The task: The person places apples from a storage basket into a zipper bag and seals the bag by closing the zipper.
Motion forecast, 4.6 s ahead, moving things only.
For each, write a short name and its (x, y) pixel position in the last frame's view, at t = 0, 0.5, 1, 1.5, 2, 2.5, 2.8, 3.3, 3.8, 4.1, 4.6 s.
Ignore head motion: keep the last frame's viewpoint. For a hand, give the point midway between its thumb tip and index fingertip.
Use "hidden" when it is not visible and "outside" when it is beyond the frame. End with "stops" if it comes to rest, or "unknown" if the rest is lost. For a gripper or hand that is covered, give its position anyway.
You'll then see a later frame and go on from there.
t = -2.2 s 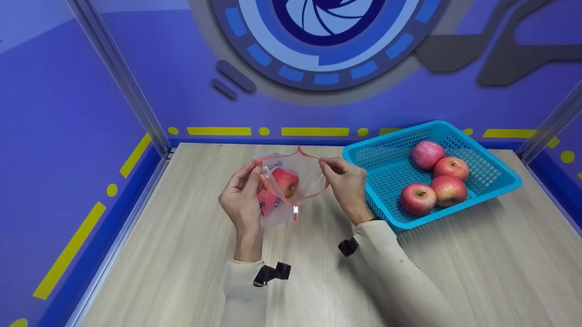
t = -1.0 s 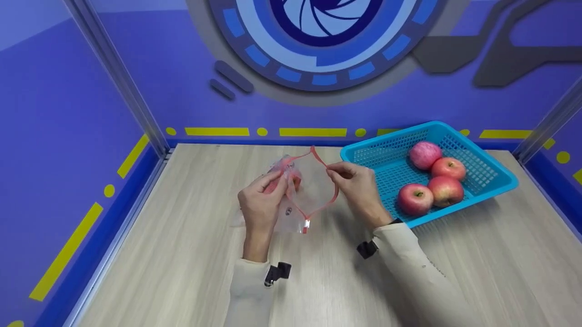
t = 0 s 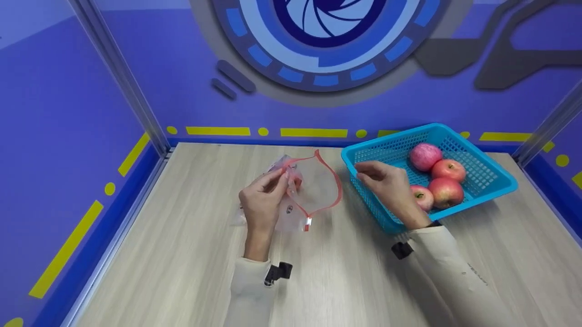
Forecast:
red apple: (421, 197) (421, 197) (421, 197) (421, 197) (414, 201) (411, 200) (407, 194) (394, 184) (380, 176) (369, 175) (347, 175)
right hand: (359, 174) (385, 170) (403, 177) (412, 186) (412, 197) (407, 198) (407, 193) (399, 183) (389, 175) (378, 175) (359, 176)

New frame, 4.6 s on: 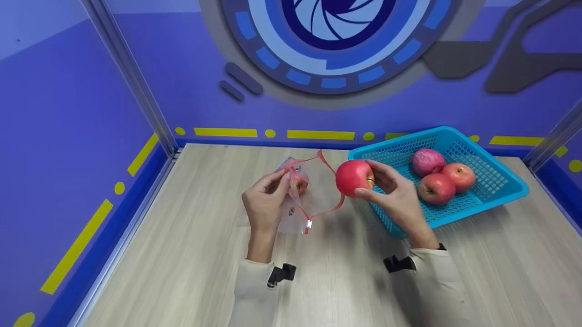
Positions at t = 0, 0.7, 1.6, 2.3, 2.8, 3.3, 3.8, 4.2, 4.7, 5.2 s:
red apple: (355, 178) (335, 183) (299, 210) (287, 217) (285, 216) (288, 213) stops
left hand: (292, 177) (291, 176) (291, 176) (288, 176) (279, 174) (276, 173) (283, 175) stops
right hand: (366, 179) (342, 185) (330, 193) (335, 199) (333, 180) (336, 166) (337, 167) (341, 171) (365, 166) (393, 166)

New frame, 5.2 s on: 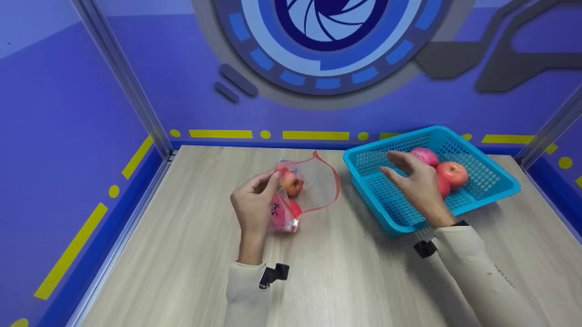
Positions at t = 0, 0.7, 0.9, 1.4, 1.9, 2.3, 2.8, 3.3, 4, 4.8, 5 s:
red-yellow apple: (442, 186) (442, 186) (442, 186) (442, 186) (442, 186) (430, 189) (426, 190) (424, 190) (421, 173) (388, 170) (383, 170)
right hand: (387, 165) (422, 167) (430, 168) (434, 173) (434, 177) (434, 181) (427, 183) (426, 185) (424, 171) (398, 167) (393, 166)

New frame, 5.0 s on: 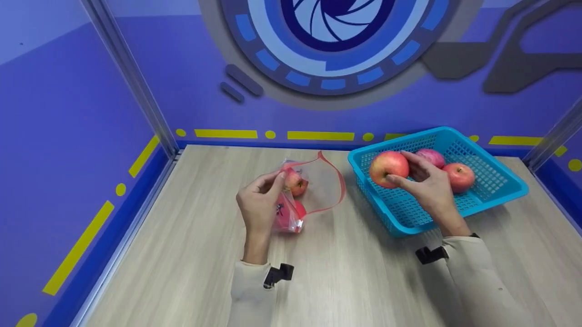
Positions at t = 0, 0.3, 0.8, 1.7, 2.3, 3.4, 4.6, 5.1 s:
red-yellow apple: (389, 170) (380, 170) (364, 172) (336, 182) (329, 185) (311, 207) (308, 186) (310, 186)
left hand: (287, 177) (287, 177) (287, 177) (287, 176) (288, 177) (286, 177) (272, 173) (280, 175)
right hand: (398, 167) (389, 167) (373, 170) (346, 180) (338, 184) (341, 208) (340, 155) (340, 152)

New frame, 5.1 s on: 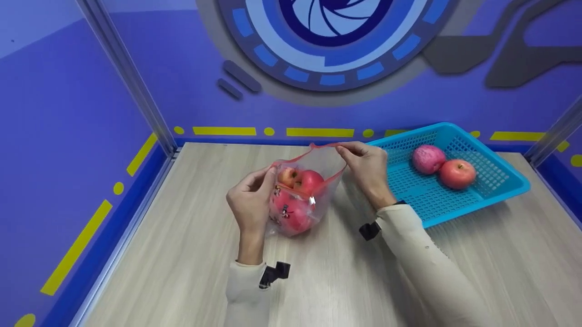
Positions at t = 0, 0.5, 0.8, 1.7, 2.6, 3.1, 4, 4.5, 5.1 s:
right hand: (340, 150) (340, 158) (343, 163) (388, 154) (434, 159) (455, 159) (462, 167) (457, 172) (452, 174)

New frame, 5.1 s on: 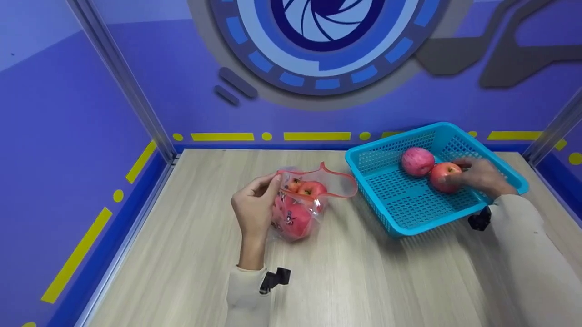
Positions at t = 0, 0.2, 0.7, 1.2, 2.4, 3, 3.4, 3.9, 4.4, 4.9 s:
red-yellow apple: (312, 194) (311, 194) (311, 195) (311, 194) (310, 195) (308, 195) (306, 194) (304, 194) (298, 196) (298, 195)
orange-red apple: (446, 177) (444, 177) (441, 164) (430, 157) (360, 171) (339, 180) (335, 182) (328, 185) (313, 196) (315, 198)
right hand: (449, 175) (449, 173) (447, 162) (438, 155) (373, 170) (351, 180) (344, 182) (339, 184) stops

